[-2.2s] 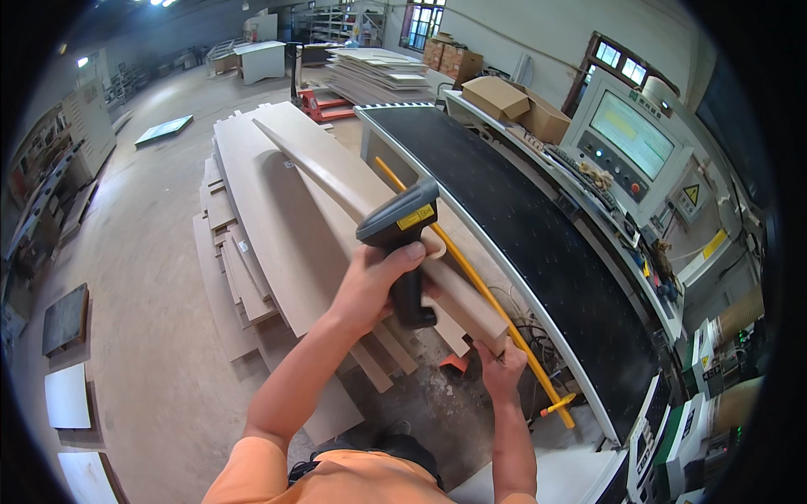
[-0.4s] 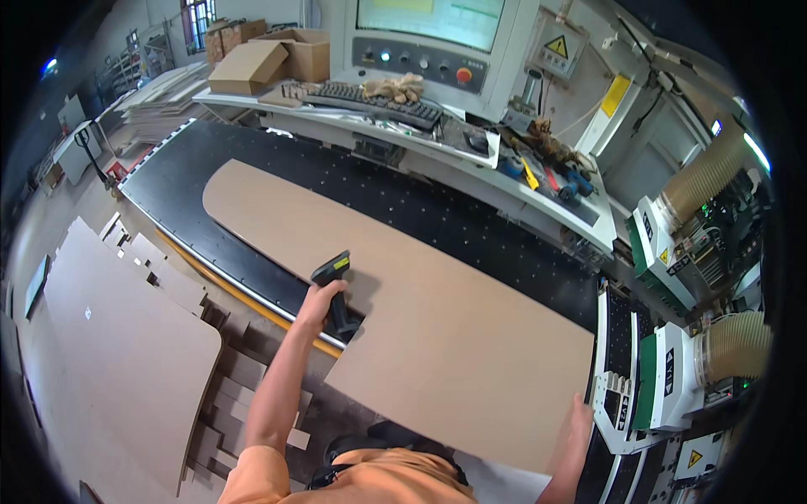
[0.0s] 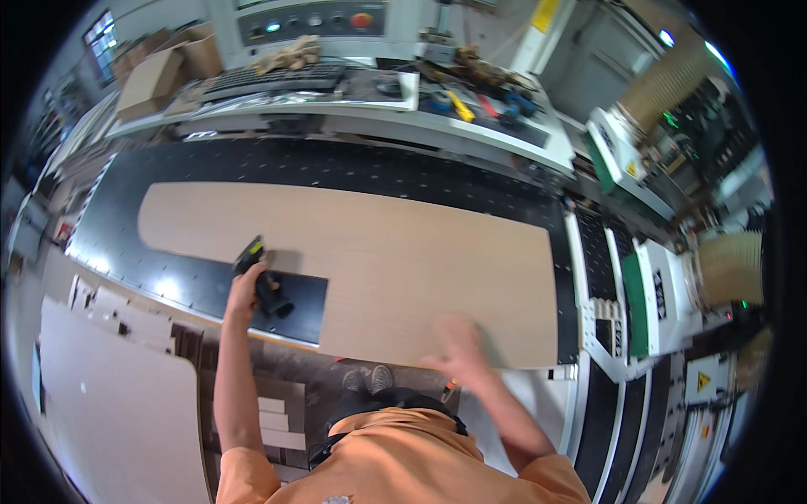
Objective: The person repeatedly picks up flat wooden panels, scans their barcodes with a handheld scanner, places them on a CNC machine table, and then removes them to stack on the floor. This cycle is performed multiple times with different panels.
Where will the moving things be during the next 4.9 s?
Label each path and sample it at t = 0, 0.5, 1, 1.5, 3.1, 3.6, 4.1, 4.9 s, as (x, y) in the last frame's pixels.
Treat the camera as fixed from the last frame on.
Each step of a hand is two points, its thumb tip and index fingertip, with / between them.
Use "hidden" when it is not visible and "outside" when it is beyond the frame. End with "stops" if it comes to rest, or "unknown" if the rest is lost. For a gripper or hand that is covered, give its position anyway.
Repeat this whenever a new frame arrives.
black handheld barcode scanner: (258, 271) (267, 223) (326, 181) (361, 184) (303, 276) stops
L-shaped notched wooden panel: (366, 252) (394, 227) (436, 200) (455, 203) (439, 193) stops
left hand: (263, 262)/(267, 277) (276, 215)/(275, 228) (336, 174)/(333, 181) (370, 178)/(365, 184) (307, 270)/(310, 279) (300, 273)/(300, 279) (304, 272)/(302, 272) (305, 273)/(304, 273)
right hand: (435, 357)/(448, 321) (417, 322)/(443, 279) (463, 279)/(485, 243) (494, 287)/(514, 249) (490, 283)/(510, 251) (433, 266)/(449, 234) stops

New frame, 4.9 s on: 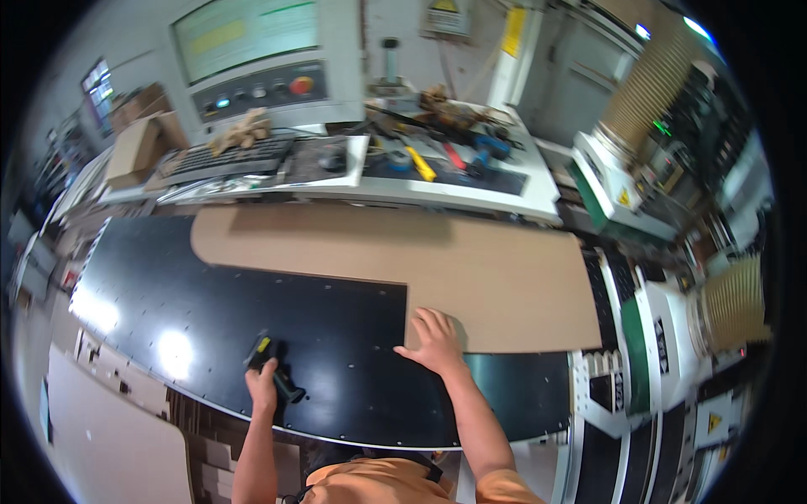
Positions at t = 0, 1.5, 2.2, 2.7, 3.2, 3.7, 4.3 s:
black handheld barcode scanner: (269, 362) (272, 364) (273, 365) (271, 359) (275, 369) (295, 438) outside
L-shaped notched wooden panel: (411, 257) (407, 257) (402, 256) (410, 254) (468, 260) stops
left hand: (273, 360)/(274, 359) (277, 366)/(276, 363) (279, 365)/(275, 359) (275, 356)/(276, 353) (282, 368)/(285, 366) (304, 447)/(309, 441) outside
right hand: (400, 348)/(417, 320) (403, 350)/(419, 322) (405, 349)/(421, 320) (402, 347)/(417, 322) (408, 409)/(422, 394) (413, 414)/(426, 400) (405, 416)/(417, 400)

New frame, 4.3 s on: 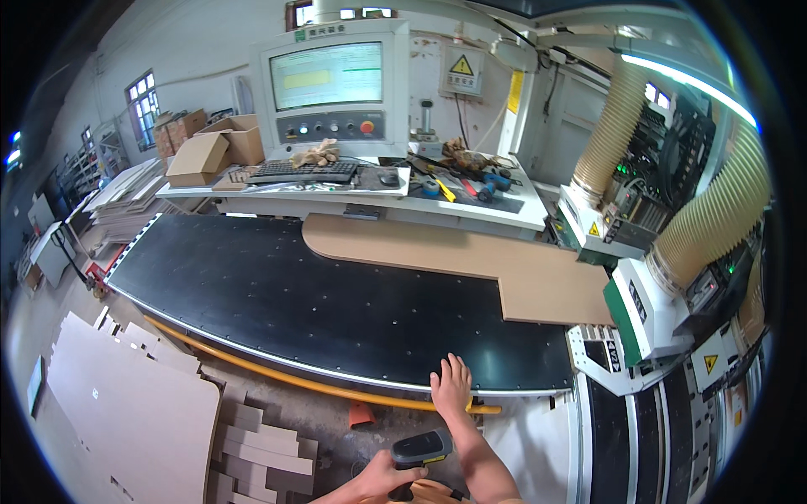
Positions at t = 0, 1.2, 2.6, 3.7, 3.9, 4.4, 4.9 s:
black handheld barcode scanner: (416, 456) (382, 469) outside outside outside outside outside
wide wooden panel with rounded corner and label: (120, 409) (120, 409) (120, 409) (155, 445) (164, 455) (169, 466) (160, 470)
left hand: (423, 472)/(424, 457) (402, 482)/(394, 471) outside outside outside outside outside
right hand: (434, 375)/(444, 361) (440, 379)/(447, 364) (260, 462)/(260, 453) (297, 491)/(300, 493) outside outside outside

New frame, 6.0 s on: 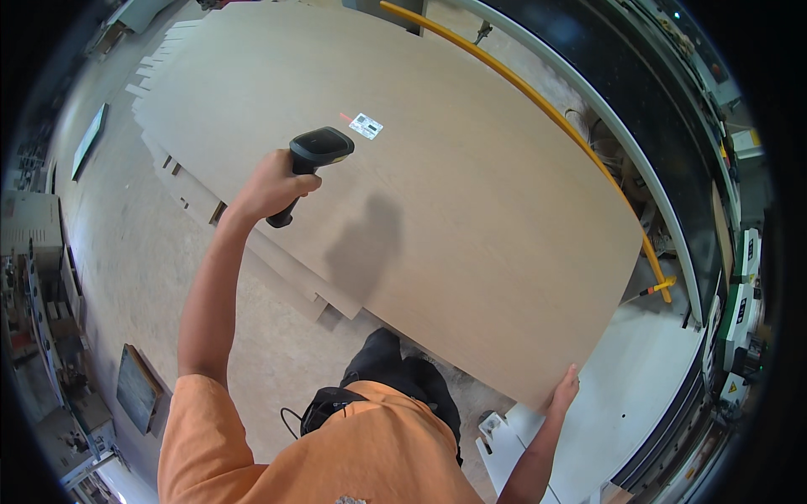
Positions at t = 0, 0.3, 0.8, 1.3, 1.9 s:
black handheld barcode scanner: (310, 161) (313, 157) (314, 159) (424, 295) (500, 382)
wide wooden panel with rounded corner and label: (397, 176) (396, 173) (397, 174) (406, 175) (466, 255)
left hand: (312, 181)/(301, 185) (314, 177)/(302, 181) (315, 179)/(306, 182) (418, 315)/(405, 306) (496, 405)/(480, 392)
right hand: (575, 364)/(565, 368) (575, 365)/(565, 370) (574, 364)/(565, 367) (571, 361)/(563, 363) (559, 358)/(556, 349)

